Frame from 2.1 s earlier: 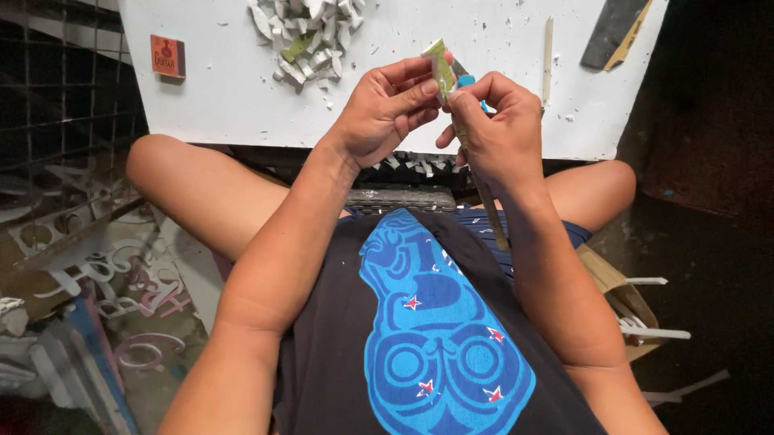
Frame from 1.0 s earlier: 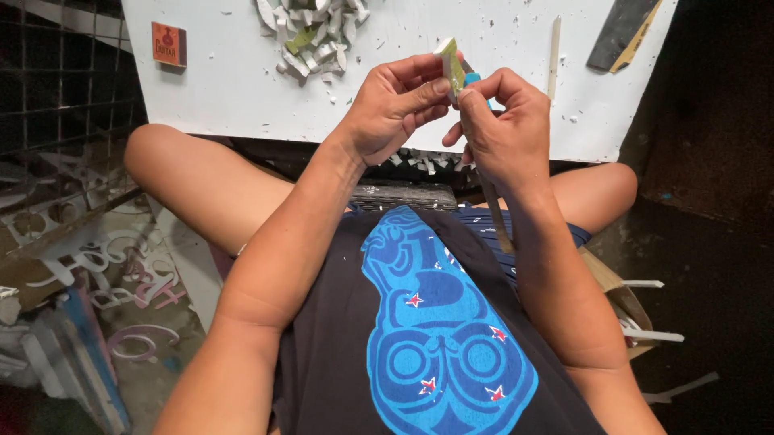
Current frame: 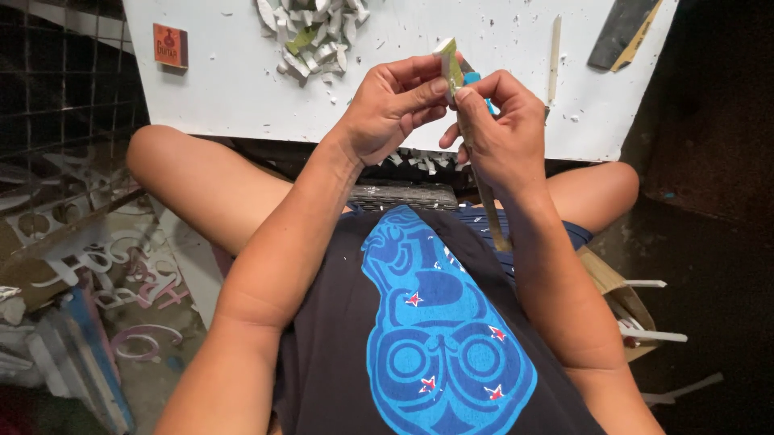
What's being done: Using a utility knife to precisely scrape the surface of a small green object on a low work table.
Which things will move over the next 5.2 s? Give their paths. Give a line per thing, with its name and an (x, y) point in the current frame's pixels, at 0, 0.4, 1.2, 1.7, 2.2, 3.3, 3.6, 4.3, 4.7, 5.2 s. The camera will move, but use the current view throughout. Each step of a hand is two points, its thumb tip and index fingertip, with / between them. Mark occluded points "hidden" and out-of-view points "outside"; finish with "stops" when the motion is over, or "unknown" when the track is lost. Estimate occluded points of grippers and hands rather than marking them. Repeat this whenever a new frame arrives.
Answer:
small green and white foam cutout: (451, 68) (453, 71) (451, 69) (451, 69) (461, 84) (477, 60) (477, 59) (475, 61) (471, 69) (465, 67)
blue utility knife: (474, 82) (474, 79) (473, 82) (473, 87) (478, 112) (475, 105) (475, 104) stops
long brown sanding stick: (483, 179) (478, 170) (483, 179) (491, 164) (498, 148) (490, 144) (490, 145) (488, 147) (490, 147) (496, 143)
left hand: (441, 91)/(455, 62) (444, 94)/(460, 66) (441, 91)/(457, 64) (438, 85)/(457, 63) (441, 93)/(444, 81) (446, 65)/(450, 62) (436, 56)/(444, 56) (452, 74)/(455, 70) (447, 61)/(447, 78) (449, 88)/(464, 40)
right hand: (458, 92)/(463, 106) (466, 89)/(463, 96) (461, 96)/(468, 107) (461, 110)/(467, 115) (481, 75)/(477, 78) (494, 60)/(490, 60) (495, 58)/(491, 60) (489, 66)/(485, 65) (494, 68)/(489, 67) (492, 63)/(492, 72)

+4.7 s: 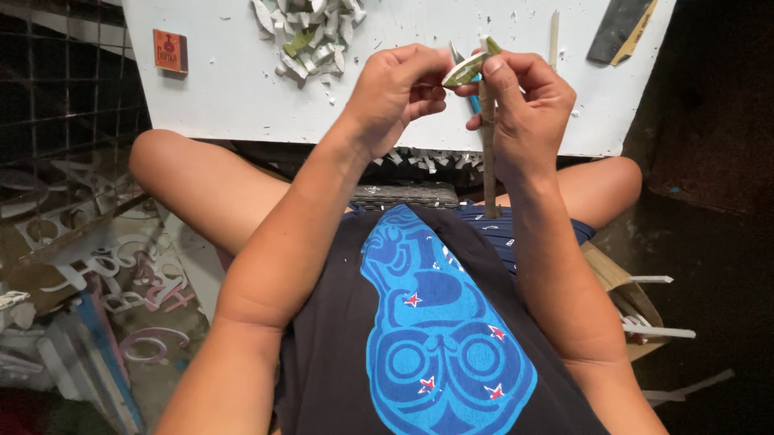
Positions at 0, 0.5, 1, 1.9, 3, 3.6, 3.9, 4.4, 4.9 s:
small green and white foam cutout: (468, 66) (463, 65) (447, 54) (445, 60) (443, 68) (444, 79) (443, 78) (443, 82) (443, 72)
blue utility knife: (475, 104) (478, 100) (473, 77) (469, 79) (469, 79) (473, 99) (474, 99) (469, 84) (461, 67)
long brown sanding stick: (489, 145) (495, 141) (483, 170) (484, 174) (506, 198) (496, 160) (495, 160) (493, 164) (491, 173)
left hand: (444, 59)/(444, 77) (446, 87)/(461, 38) (439, 80)/(453, 44) (440, 85)/(450, 47) (430, 87)/(448, 60) (428, 76)/(438, 64) (427, 62)/(449, 58) (432, 71)/(445, 60) (430, 65)/(444, 49)
right hand: (491, 66)/(487, 65) (489, 60)/(489, 69) (462, 81)/(466, 96) (457, 85)/(465, 99) (459, 92)/(464, 99) (481, 67)/(483, 78) (479, 68)/(481, 76) (476, 67)/(479, 80) (463, 67)/(464, 81)

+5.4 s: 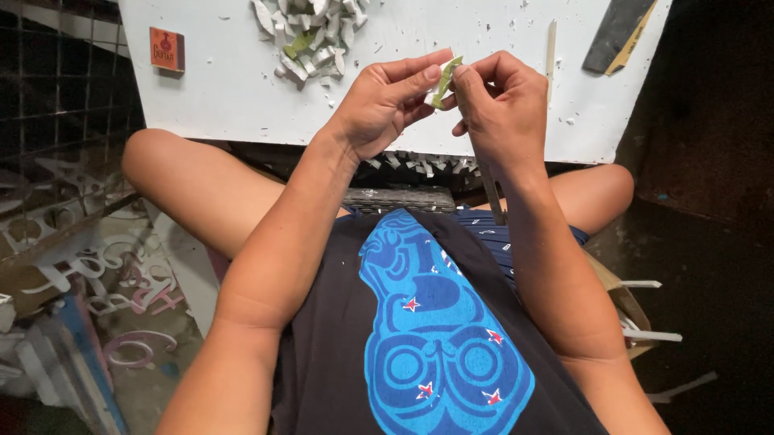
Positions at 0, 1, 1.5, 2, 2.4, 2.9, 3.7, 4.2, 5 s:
right hand: (454, 69)/(459, 86) (459, 81)/(461, 95) (461, 82)/(465, 96) (461, 78)/(466, 94) (461, 85)/(465, 101) (463, 85)/(467, 99) (470, 80)/(472, 97) (457, 84)/(461, 98) (457, 88)/(459, 99)

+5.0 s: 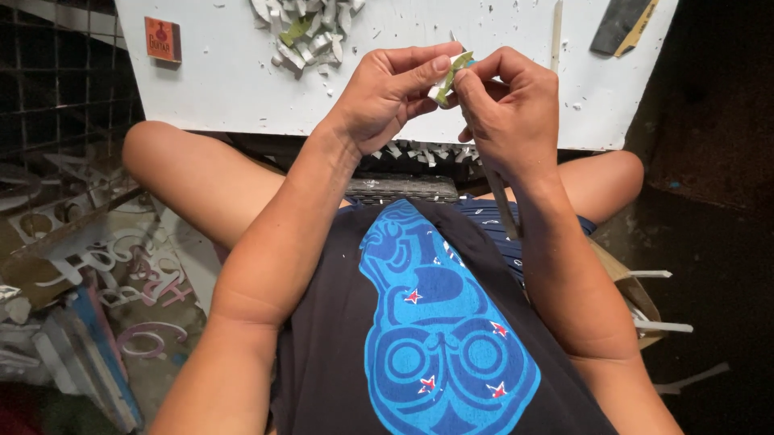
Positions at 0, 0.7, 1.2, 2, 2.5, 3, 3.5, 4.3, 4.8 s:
small green and white foam cutout: (449, 77) (450, 78) (449, 79) (456, 69) (460, 57) (465, 53) stops
blue utility knife: (470, 64) (470, 65) (471, 65) (482, 97) (471, 72) (476, 82) (476, 82) stops
long brown sanding stick: (492, 175) (493, 175) (492, 176) (512, 148) (491, 162) stops
left hand: (441, 67)/(457, 54) (442, 66)/(459, 52) (443, 70)/(459, 56) (436, 80)/(451, 42) (446, 86)/(444, 48) (453, 82)/(453, 50) stops
right hand: (459, 76)/(462, 88) (463, 71)/(467, 86) (461, 73)/(465, 88) (514, 72)/(513, 79) (486, 69)/(486, 80) (484, 62)/(485, 75) stops

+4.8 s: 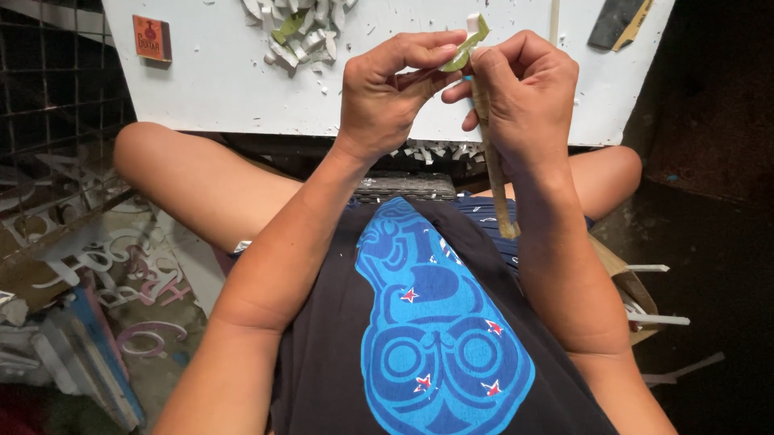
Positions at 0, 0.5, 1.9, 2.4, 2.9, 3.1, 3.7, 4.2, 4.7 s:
blue utility knife: (468, 81) (468, 82) (471, 89) (472, 91) (471, 92) (474, 100) (467, 72) (473, 71) (498, 89)
long brown sanding stick: (491, 152) (494, 155) (497, 156) (492, 152) (498, 158) (502, 153) (495, 151) (489, 141) (513, 147)
left hand: (451, 80)/(452, 59) (450, 80)/(451, 62) (453, 83)/(452, 64) (453, 85)/(452, 69) (452, 84)/(450, 68) (452, 81)/(450, 66) (450, 70)/(448, 52) (458, 63)/(450, 31) (456, 72)/(445, 42)
right hand: (480, 53)/(485, 73) (476, 55)/(484, 73) (477, 59)/(485, 77) (486, 55)/(490, 71) (477, 57)/(487, 73) (480, 54)/(490, 72) (474, 46)/(479, 63) (492, 35)/(487, 55) (536, 26)/(526, 46)

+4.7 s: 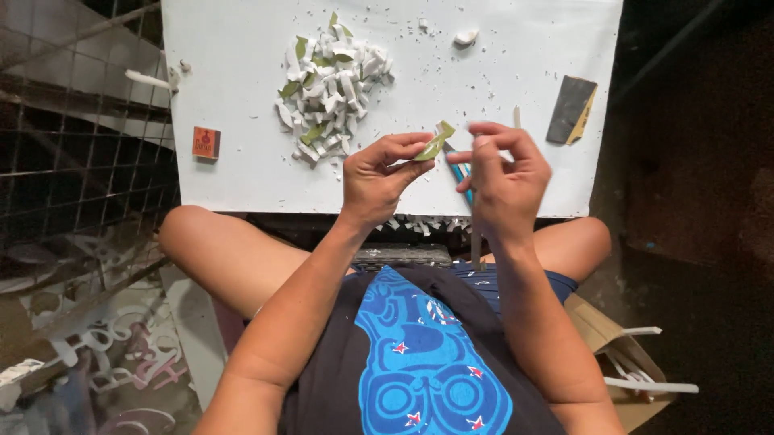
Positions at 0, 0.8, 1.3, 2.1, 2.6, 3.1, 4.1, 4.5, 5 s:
blue utility knife: (461, 176) hidden hidden hidden hidden hidden hidden hidden (447, 165)
long brown sanding stick: (476, 217) (463, 227) (464, 231) (465, 232) (467, 229) (467, 231) (462, 231) (459, 226) (462, 206)
right hand: (483, 135)/(477, 148) (448, 152)/(443, 161) (447, 155)/(444, 164) (447, 153)/(444, 165) (446, 152)/(443, 164) (445, 155)/(443, 165) (449, 155)/(444, 165) (450, 154)/(447, 166) (473, 142)/(467, 153)

